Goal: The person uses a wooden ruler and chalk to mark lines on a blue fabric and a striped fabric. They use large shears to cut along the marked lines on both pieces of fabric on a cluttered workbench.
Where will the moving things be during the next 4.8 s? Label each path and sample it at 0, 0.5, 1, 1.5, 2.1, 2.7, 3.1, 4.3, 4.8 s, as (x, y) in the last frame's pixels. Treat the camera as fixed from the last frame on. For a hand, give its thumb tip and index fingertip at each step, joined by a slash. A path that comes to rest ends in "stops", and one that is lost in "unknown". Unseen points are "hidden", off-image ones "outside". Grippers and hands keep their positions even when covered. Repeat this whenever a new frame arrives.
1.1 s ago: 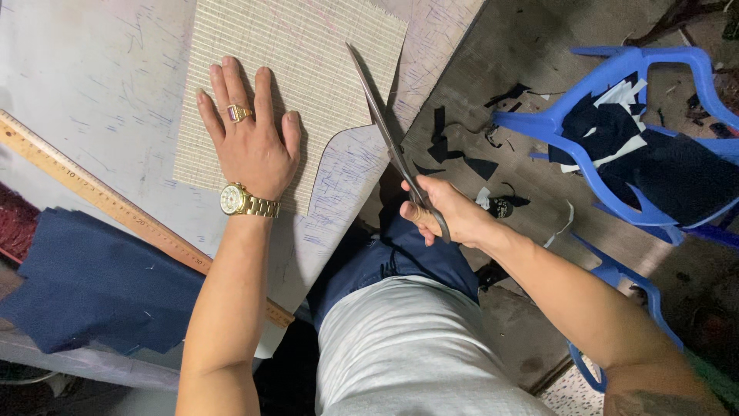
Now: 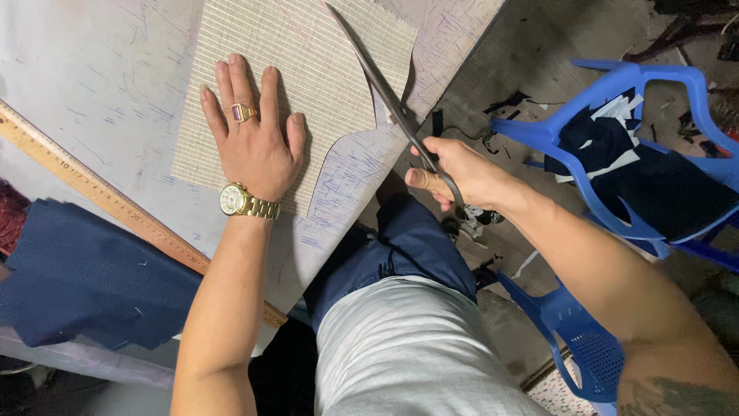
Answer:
large tailor's shears: (398, 116) (404, 107) (397, 87) (394, 66) (385, 54) (371, 34) (354, 19) (421, 89) outside
small striped fabric offcut: hidden hidden (383, 14) (383, 14) (383, 14) (383, 14) (383, 14) (404, 195) hidden
left hand: (296, 112)/(273, 72) (295, 111)/(272, 72) (295, 113)/(273, 71) (296, 111)/(272, 71) (297, 114)/(271, 71) (295, 111)/(271, 71) (295, 111)/(271, 72) (398, 211)/(396, 196) (302, 256)/(284, 247)
right hand: (403, 176)/(410, 163) (409, 164)/(428, 156) (403, 144)/(419, 134) (408, 130)/(418, 114) (407, 116)/(419, 101) (386, 93)/(401, 83) (374, 84)/(386, 65) (431, 167)/(432, 125) outside

